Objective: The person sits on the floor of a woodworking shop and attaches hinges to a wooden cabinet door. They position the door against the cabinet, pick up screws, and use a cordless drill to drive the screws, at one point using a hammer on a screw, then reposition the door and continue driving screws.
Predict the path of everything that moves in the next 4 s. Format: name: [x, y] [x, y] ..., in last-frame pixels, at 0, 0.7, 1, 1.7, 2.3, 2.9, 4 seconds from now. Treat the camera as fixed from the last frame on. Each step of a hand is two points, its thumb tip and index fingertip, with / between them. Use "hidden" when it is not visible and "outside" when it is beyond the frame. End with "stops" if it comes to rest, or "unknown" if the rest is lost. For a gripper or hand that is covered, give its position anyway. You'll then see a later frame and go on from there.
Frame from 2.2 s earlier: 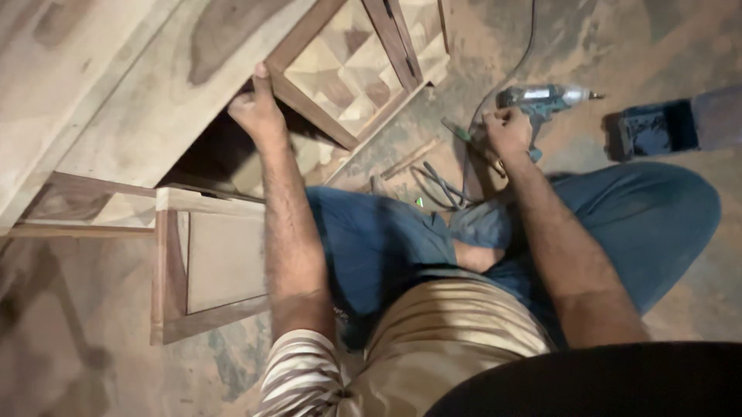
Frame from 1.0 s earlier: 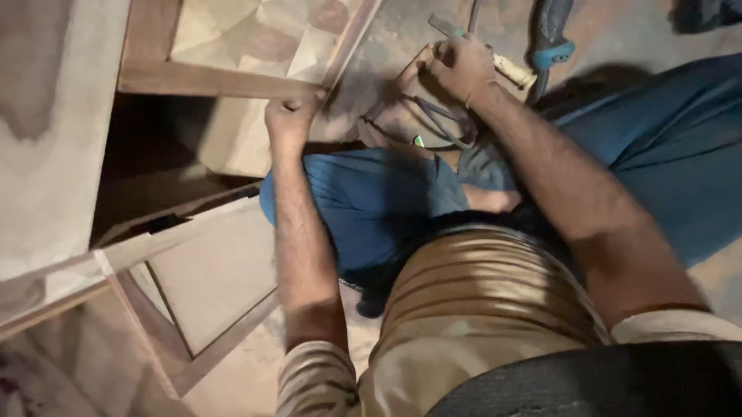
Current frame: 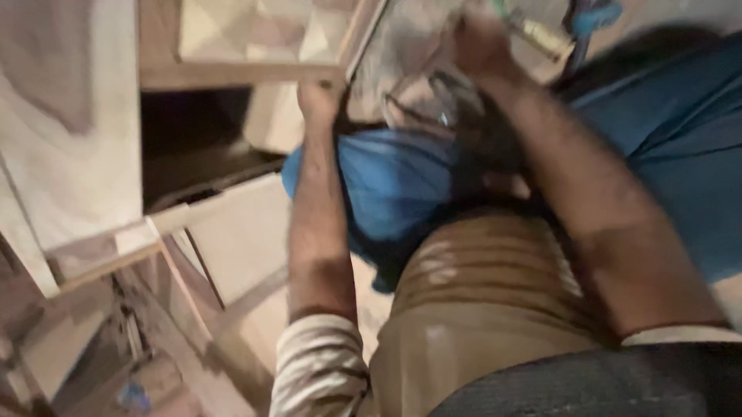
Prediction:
wooden cabinet door with faceted panel: [264, 23] outside outside outside [284, 2] outside outside
left hand: [344, 71]/[338, 66] [347, 67]/[337, 61] [347, 67]/[336, 61] [347, 70]/[341, 64] [343, 64]/[336, 65] [333, 45]/[323, 46] [339, 82]/[327, 82]

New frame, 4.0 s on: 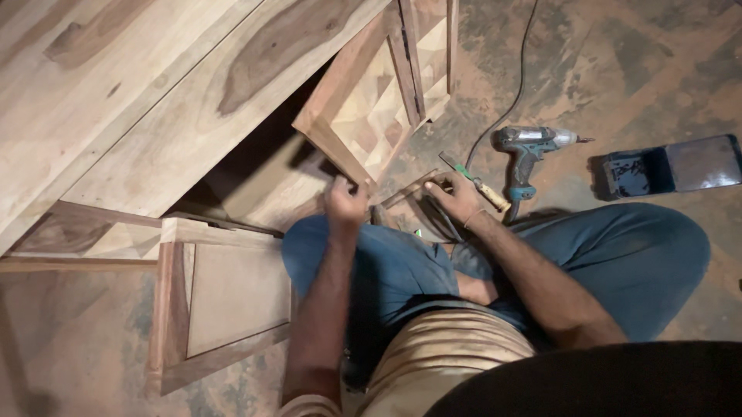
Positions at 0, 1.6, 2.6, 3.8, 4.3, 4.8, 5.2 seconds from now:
wooden cabinet door with faceted panel: [365, 107] [428, 54] [418, 102] stops
teal and silver power drill: [530, 144] [530, 144] [514, 140] [513, 147] [507, 152] [521, 137] [521, 137]
left hand: [369, 180]/[357, 178] [440, 149]/[428, 136] [457, 170]/[447, 152] unknown
right hand: [426, 185]/[433, 178] outside [474, 169]/[502, 154] [504, 173]/[532, 158] [500, 181]/[525, 170] [631, 176]/[630, 158] [640, 168]/[642, 165]

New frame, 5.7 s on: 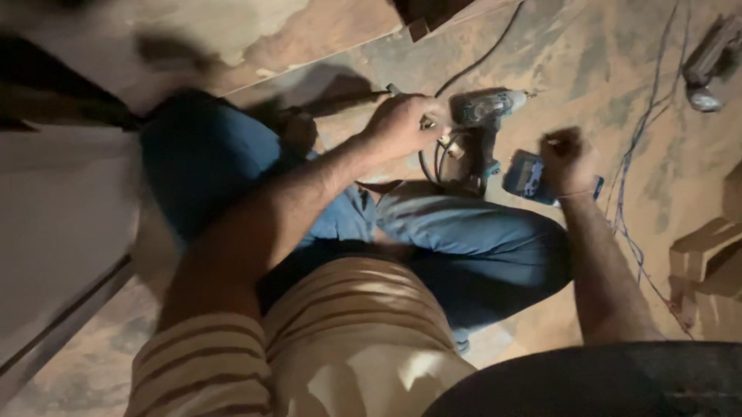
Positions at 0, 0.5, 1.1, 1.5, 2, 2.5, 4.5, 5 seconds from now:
teal and silver power drill: [487, 109] [487, 109] [479, 107] [487, 137] [399, 161] [398, 154] [486, 117] [486, 117]
hammer with wooden handle: [345, 102] [345, 102] [345, 102] [345, 102] [345, 102] [345, 102] hidden [369, 94]
small metal screw: hidden [417, 94] [409, 83] [403, 76] [396, 67] [397, 65] hidden hidden
left hand: [446, 132]/[441, 117] [419, 90]/[421, 90] [422, 83]/[422, 78] [411, 42]/[415, 37] [400, 44]/[407, 41] [407, 44]/[412, 40] [385, 7]/[383, 6] [385, 0]/outside
right hand: [542, 138]/[549, 136] [418, 103]/[433, 105] [458, 119]/[490, 109] [487, 144]/[493, 134] [410, 174]/[421, 142] [398, 171]/[417, 136] [349, 110]/[345, 87] [399, 104]/[404, 95]

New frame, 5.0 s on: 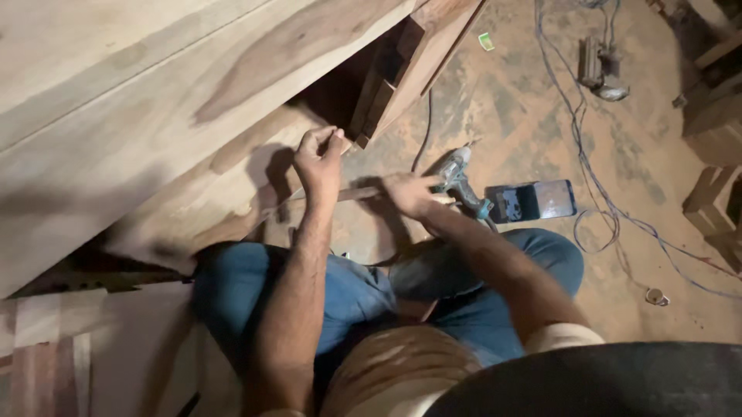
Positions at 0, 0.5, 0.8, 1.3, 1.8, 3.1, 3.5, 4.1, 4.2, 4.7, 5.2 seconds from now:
wooden cabinet door with faceted panel: [408, 64] [437, 37] [442, 33] [439, 32] [435, 37] [368, 130] stops
teal and silver power drill: [452, 171] [452, 171] [452, 171] [452, 171] [452, 171] [452, 171] [452, 171] [446, 167] [443, 166] [380, 213] [379, 210]
hammer with wooden handle: [354, 193] [564, 111] [560, 72] [527, 39] [490, 57] [467, 200] [395, 276] stops
left hand: [339, 133]/[333, 131] [396, 102]/[384, 100] [394, 100]/[387, 96] [391, 99]/[386, 98] [393, 99]/[386, 99] [360, 102]/[356, 100] [348, 143]/[344, 136] [336, 121]/[332, 115] [343, 125]/[341, 119] [361, 148]/[363, 146] [357, 143]/[359, 142]
right hand: [379, 191]/[380, 184] [566, 186]/[586, 170] [591, 128]/[584, 138] [594, 96]/[599, 113] [566, 115]/[589, 123] [469, 227]/[470, 229] [427, 232]/[433, 227] [436, 191]/[456, 170] [441, 183]/[455, 167] [394, 225]/[392, 198] [395, 220]/[390, 192]

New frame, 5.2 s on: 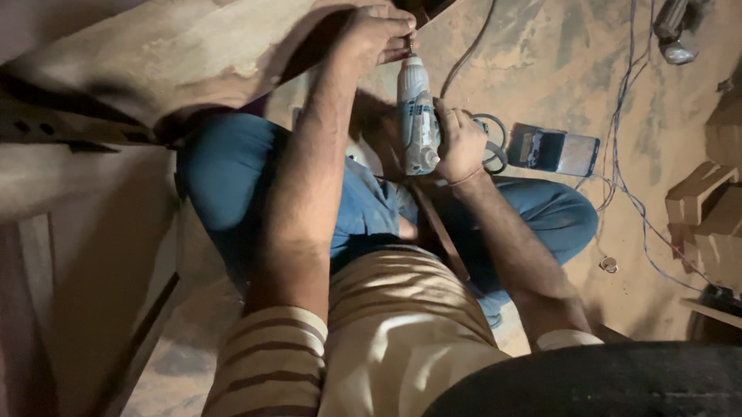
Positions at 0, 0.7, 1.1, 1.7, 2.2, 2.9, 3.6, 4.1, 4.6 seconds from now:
teal and silver power drill: [417, 116] [380, 72] [379, 70] [372, 64] [376, 57] [371, 37] [363, 92] [513, 92] [553, 102]
small metal screw: [410, 37] hidden hidden [410, 6] [412, 8] [419, 3] hidden hidden hidden
left hand: [414, 18]/[415, 17] outside outside outside [354, 21]/[342, 56] outside/[342, 43] [365, 2]/[339, 24] [365, 20]/[343, 24] [391, 44]/[376, 42]
right hand: [429, 132]/[436, 97] [381, 121]/[407, 73] [378, 123]/[405, 73] [366, 117]/[397, 70] [358, 107]/[392, 60] [366, 100]/[386, 72] [365, 125]/[389, 79] [464, 117]/[490, 88] [533, 156]/[556, 146]

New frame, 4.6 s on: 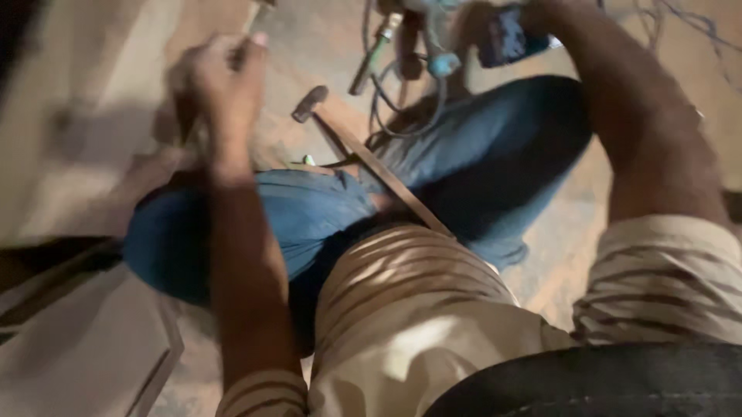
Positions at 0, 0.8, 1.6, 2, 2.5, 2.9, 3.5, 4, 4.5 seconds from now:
teal and silver power drill: [438, 29] [438, 29] outside [240, 37] [188, 13] [188, 3] [169, 4] [142, 8] [110, 10]
left hand: [259, 40]/[248, 44] [374, 78]/[367, 82] [388, 47]/[357, 3] [278, 83]/[265, 38] [241, 67]/[229, 32] [237, 60]/[223, 23] [216, 54]/[209, 13] [204, 51]/[197, 7] [178, 36]/outside
right hand: [504, 43]/[528, 14] [449, 45]/[459, 26] [416, 32]/outside [301, 84]/[309, 3] [269, 78]/outside [275, 69]/outside [261, 66]/outside [238, 76]/outside [220, 74]/outside

